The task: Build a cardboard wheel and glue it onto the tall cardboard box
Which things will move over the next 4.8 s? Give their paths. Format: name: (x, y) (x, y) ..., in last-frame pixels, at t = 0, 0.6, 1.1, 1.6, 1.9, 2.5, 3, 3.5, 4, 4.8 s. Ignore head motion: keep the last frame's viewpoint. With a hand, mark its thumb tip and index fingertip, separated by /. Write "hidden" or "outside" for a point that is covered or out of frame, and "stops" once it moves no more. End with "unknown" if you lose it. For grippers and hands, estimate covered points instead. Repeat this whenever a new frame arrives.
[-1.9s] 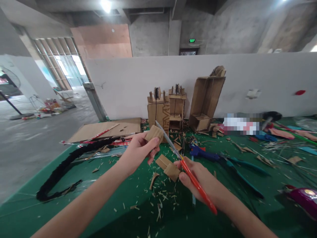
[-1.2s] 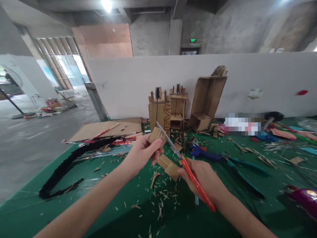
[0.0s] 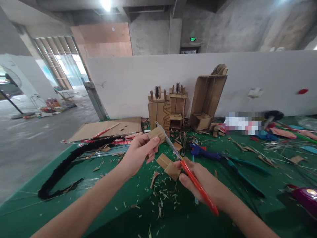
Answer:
left hand: (161, 137)/(155, 149) (162, 139)/(154, 150) (162, 139)/(155, 149) (160, 135)/(151, 144) (161, 137)/(160, 142) (160, 137)/(159, 143) (161, 138)/(159, 144) (160, 136)/(157, 140) (161, 137)/(158, 141) (161, 135)/(155, 139)
right hand: (177, 176)/(179, 178) (177, 172)/(180, 177) (177, 168)/(185, 175) (180, 166)/(183, 175) (177, 171)/(178, 168) (177, 170)/(179, 174) (177, 167)/(186, 178) (178, 170)/(181, 178) (176, 173)/(179, 179) (178, 170)/(181, 178)

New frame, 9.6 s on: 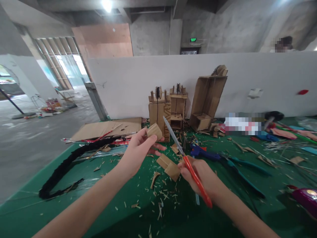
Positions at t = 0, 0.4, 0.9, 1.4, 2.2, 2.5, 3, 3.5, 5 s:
left hand: (160, 135)/(158, 137) (162, 138)/(159, 141) (163, 138)/(160, 143) (160, 135)/(156, 141) (162, 137)/(157, 143) (161, 137)/(159, 138) (161, 138)/(160, 141) (159, 135)/(154, 141) (162, 139)/(160, 141)
right hand: (180, 168)/(184, 174) (178, 174)/(179, 173) (179, 167)/(187, 174) (179, 171)/(181, 181) (180, 165)/(190, 175) (178, 170)/(180, 172) (178, 171)/(179, 169) (180, 167)/(188, 174) (177, 172)/(180, 168)

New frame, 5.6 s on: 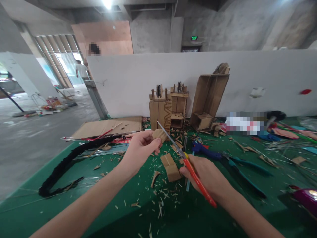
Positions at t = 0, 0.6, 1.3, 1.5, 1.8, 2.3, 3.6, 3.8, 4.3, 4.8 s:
scissors with red and yellow handles: (187, 163) (190, 157) (186, 163) (185, 163) (192, 153) (193, 154) (185, 160) (184, 161) (179, 161) (170, 158)
small cardboard wheel piece: (159, 136) (154, 132) (158, 133) (157, 133) (151, 129) (154, 153) (130, 155) (116, 149) (127, 160) (130, 159)
thin wooden stick: hidden hidden hidden hidden hidden hidden (134, 163) (122, 169) (133, 160) (136, 157)
left hand: (162, 138)/(159, 146) (158, 135)/(157, 134) (160, 134)/(158, 137) (158, 131)/(156, 134) (152, 128)/(150, 125) (150, 156)/(154, 155) (136, 153)/(139, 145) (128, 149)/(122, 152) (131, 161)/(129, 164) (136, 159)/(139, 156)
right hand: (181, 167)/(189, 171) (183, 163)/(182, 171) (179, 173)/(178, 170) (179, 171)/(180, 170) (185, 156)/(192, 169) (180, 153)/(181, 162) (189, 156)/(194, 159) (185, 158)/(190, 161) (180, 186)/(178, 180) (182, 163)/(172, 160)

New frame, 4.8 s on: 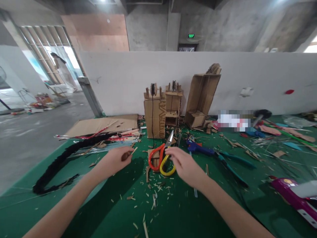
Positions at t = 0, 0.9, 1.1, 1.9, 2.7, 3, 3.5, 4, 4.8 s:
small cardboard wheel piece: (125, 156) (126, 158) (126, 158) (169, 186) (169, 188) (168, 189) (165, 188) (170, 181) (155, 157)
thin wooden stick: (131, 153) (134, 160) (134, 160) (121, 158) stops
long dark metal nail: hidden hidden hidden hidden hidden hidden hidden (184, 167) (176, 183)
left hand: (131, 156)/(134, 153) (130, 159)/(128, 162) (132, 159)/(129, 158) (166, 193)/(174, 186) (167, 193)/(173, 191) (168, 193)/(174, 192) (166, 193)/(171, 191) (159, 194)/(165, 186) (159, 162)/(159, 159)
right hand: (174, 158)/(165, 156) (176, 152)/(176, 154) (178, 147)/(176, 151) (181, 144)/(184, 167) (177, 161)/(180, 180) (176, 162)/(180, 181) (170, 173)/(175, 193) (184, 156)/(185, 174) (167, 172)/(160, 172)

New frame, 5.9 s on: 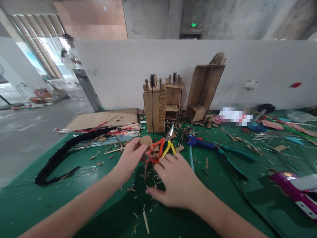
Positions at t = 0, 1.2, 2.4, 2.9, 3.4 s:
small cardboard wheel piece: (146, 141) (136, 152) stops
thin wooden stick: (115, 151) (126, 146) (141, 132) (146, 125) (143, 135)
teal-handled cutting pliers: (231, 155) (233, 155) (252, 111) (167, 149) (157, 162)
left hand: (151, 144)/(150, 144) (124, 146)/(125, 146) (140, 134)/(145, 130) (141, 131)/(142, 129) (134, 143)/(141, 139)
right hand: (147, 192)/(156, 174) (204, 147)/(201, 140) (209, 123)/(204, 133) (168, 134)/(161, 145) (153, 148)/(146, 152)

